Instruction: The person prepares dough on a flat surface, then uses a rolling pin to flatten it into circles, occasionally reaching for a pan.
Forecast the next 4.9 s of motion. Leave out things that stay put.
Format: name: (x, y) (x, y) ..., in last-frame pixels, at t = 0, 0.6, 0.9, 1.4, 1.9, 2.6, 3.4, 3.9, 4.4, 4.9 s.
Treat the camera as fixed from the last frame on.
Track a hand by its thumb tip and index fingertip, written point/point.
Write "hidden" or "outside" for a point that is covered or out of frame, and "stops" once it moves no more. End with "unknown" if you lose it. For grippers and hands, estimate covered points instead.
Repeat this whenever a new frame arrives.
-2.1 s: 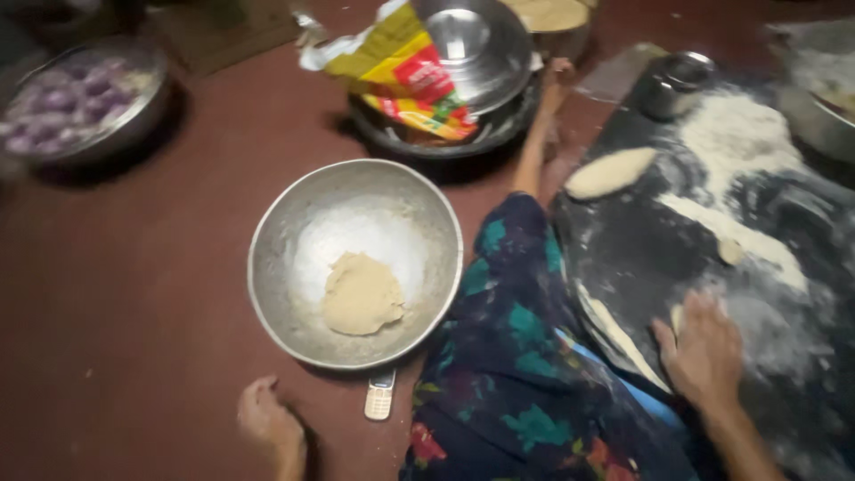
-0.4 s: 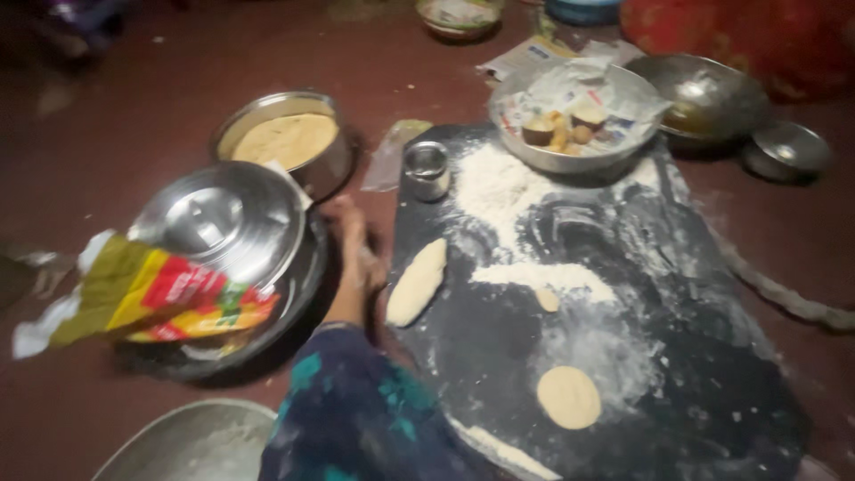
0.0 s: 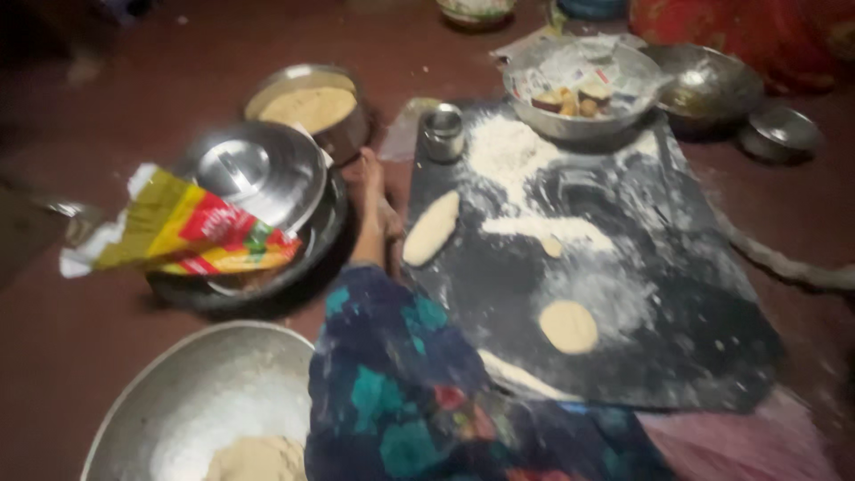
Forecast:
round dough disc: (568, 326) (568, 326) (552, 294) (442, 300) (442, 294) (511, 269) hidden hidden hidden hidden
small dough scrap: (552, 246) (552, 246) (552, 246) (530, 240) (459, 195) stops
left hand: (360, 151)/(364, 166) (460, 323)/(476, 309) (502, 279)/(525, 275) (414, 275)/(446, 253) (409, 275)/(438, 256) (474, 244)/(491, 234) (547, 278)/(534, 253) (524, 245)/(516, 224) (529, 266)/(519, 235) (534, 282)/(517, 252)

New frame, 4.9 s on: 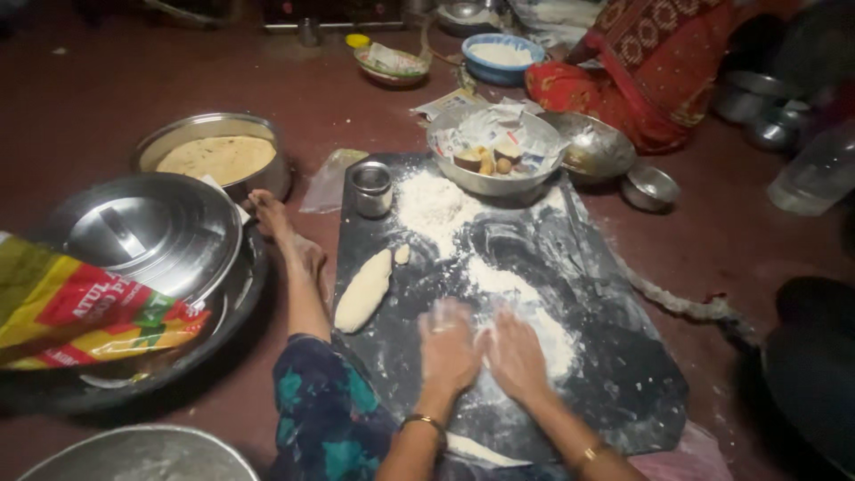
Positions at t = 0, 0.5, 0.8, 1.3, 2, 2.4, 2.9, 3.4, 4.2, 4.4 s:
round dough disc: hidden hidden hidden hidden hidden (477, 359) (474, 353) (469, 351) (544, 347) (562, 346)
left hand: (479, 333)/(458, 304) (466, 318)/(455, 295) (483, 343)/(470, 319) (456, 314)/(445, 291) (443, 304)/(436, 281) (456, 303)/(443, 282) (426, 302)/(427, 284) (415, 302)/(425, 285) (464, 317)/(445, 295) (490, 317)/(485, 284)
right hand: (488, 350)/(490, 321) (476, 336)/(488, 306) (480, 350)/(487, 320) (469, 348)/(480, 314) (479, 322)/(483, 295) (470, 361)/(469, 336) (470, 346)/(477, 317) (465, 343)/(464, 310) (500, 348)/(506, 325) (471, 353)/(470, 319)

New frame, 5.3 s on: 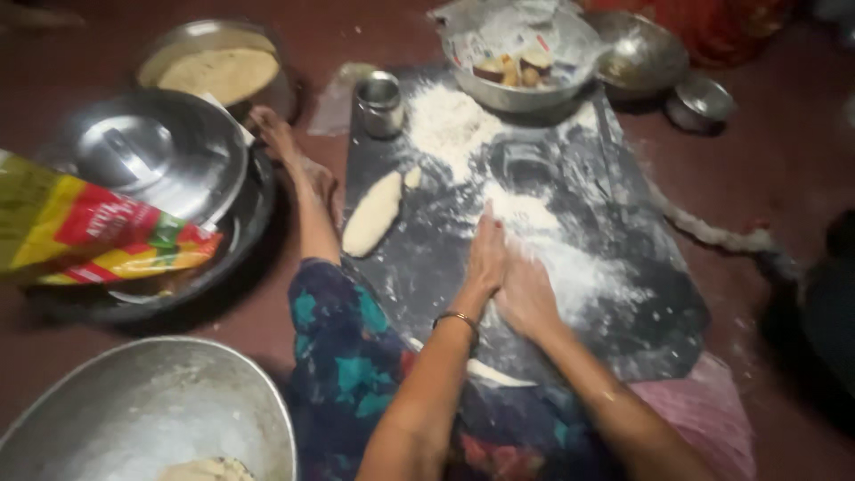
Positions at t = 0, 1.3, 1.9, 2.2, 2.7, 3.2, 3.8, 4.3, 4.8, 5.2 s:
round dough disc: hidden hidden (519, 283) (515, 294) (518, 307) (512, 287) (507, 290) (531, 279) (589, 284) (534, 271)
left hand: (501, 232)/(489, 202) (490, 237)/(481, 219) (509, 249)/(504, 220) (489, 236)/(483, 215) (488, 243)/(473, 216) (461, 238)/(466, 220) (461, 236)/(465, 219) (431, 233)/(431, 217) (448, 231)/(444, 222) (491, 235)/(490, 214)
right hand: (508, 278)/(519, 246) (503, 284)/(501, 244) (513, 268)/(524, 239) (511, 281)/(526, 243) (510, 291)/(511, 259) (505, 301)/(503, 265) (502, 272)/(513, 239) (512, 274)/(522, 248) (476, 278)/(490, 245) (531, 247)/(551, 218)

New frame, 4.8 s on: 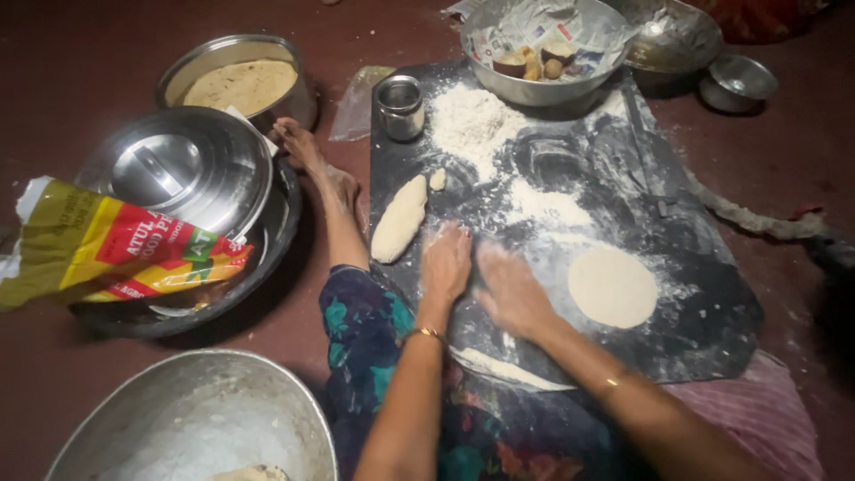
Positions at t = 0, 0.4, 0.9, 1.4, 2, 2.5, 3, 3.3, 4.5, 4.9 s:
round dough disc: (612, 286) (554, 274) (535, 298) (526, 293) (525, 296) (533, 314) (532, 288) (533, 297) (615, 276) (604, 280)
left hand: (463, 236)/(459, 226) (508, 239)/(506, 217) (527, 263)/(516, 232) (481, 251)/(474, 229) (497, 264)/(481, 233) (483, 243)/(468, 216) (468, 243)/(461, 221) (457, 256)/(447, 233) (444, 258)/(441, 235) (482, 263)/(460, 238)
right hand: (494, 282)/(507, 248) (550, 249)/(570, 219) (529, 265)/(537, 231) (511, 284)/(511, 238) (520, 253)/(530, 229) (505, 295)/(507, 258) (511, 283)/(517, 247) (503, 284)/(506, 247) (485, 311)/(495, 267) (527, 290)/(536, 270)

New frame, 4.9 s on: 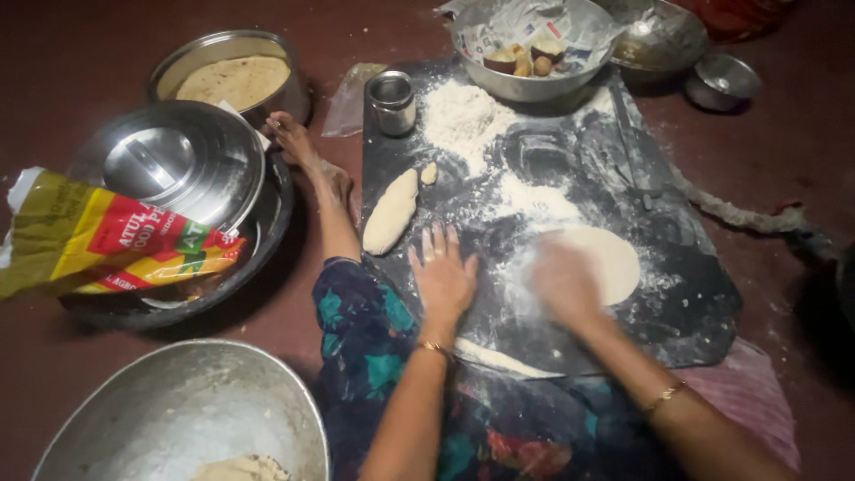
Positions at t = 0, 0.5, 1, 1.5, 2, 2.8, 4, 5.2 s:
round dough disc: (596, 266) (548, 279) (548, 279) (541, 277) (541, 277) (541, 277) (541, 277) (524, 273)
blue rolling pin: hidden hidden hidden hidden (453, 368) hidden (551, 309) (528, 342)
left hand: (478, 250)/(458, 225) (491, 232)/(485, 207) (436, 250)/(423, 230) (456, 310)/(455, 301) (501, 449)/(472, 433) (506, 449)/(474, 438) (497, 332)/(490, 294) (475, 358)/(465, 329)
right hand: (522, 277)/(532, 258) (524, 265)/(530, 230) (580, 276)/(596, 248) (713, 403)/(739, 370) (571, 437)/(567, 411) (450, 372)/(451, 358) (682, 273)/(695, 251) (507, 277)/(504, 244)

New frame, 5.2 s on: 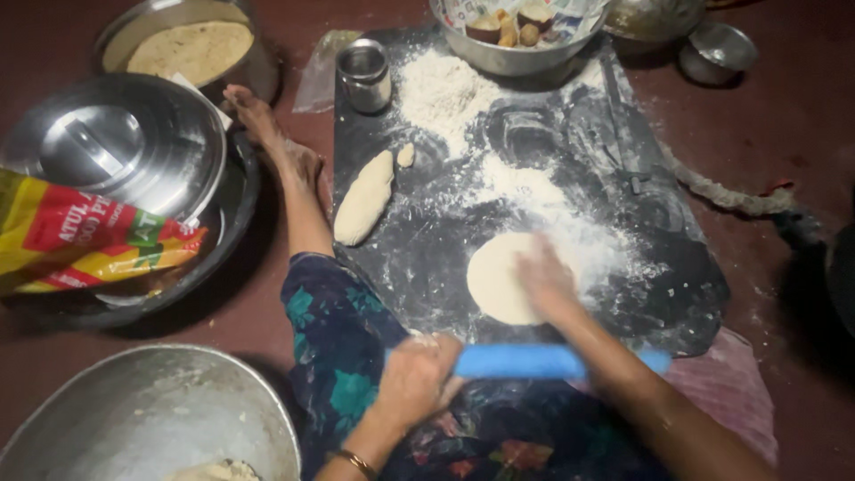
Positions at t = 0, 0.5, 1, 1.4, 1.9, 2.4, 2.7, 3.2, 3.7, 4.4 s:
round dough disc: (518, 278) (516, 286) (513, 260) (608, 244) (525, 284) (525, 284) (517, 264) (521, 282) (512, 267) (525, 288)
blue rolling pin: (528, 361) (508, 249) (519, 402) (532, 405) (523, 282) (517, 316) (519, 384) (525, 251) (509, 375) (512, 236)
left hand: (469, 374)/(458, 343) (473, 208)/(448, 168) (478, 418)/(474, 386) (486, 418)/(477, 384) (478, 267)/(459, 223) (476, 332)/(453, 283) (475, 398)/(473, 371) (495, 187)/(475, 147) (478, 395)/(468, 368) (480, 180)/(459, 149)
right hand: (500, 282)/(496, 246) (559, 223)/(580, 192) (472, 278)/(467, 236) (562, 225)/(586, 197) (567, 266)/(570, 234) (561, 311)/(569, 280) (489, 271)/(492, 237) (569, 185)/(592, 155) (482, 283)/(480, 246) (561, 192)/(581, 161)

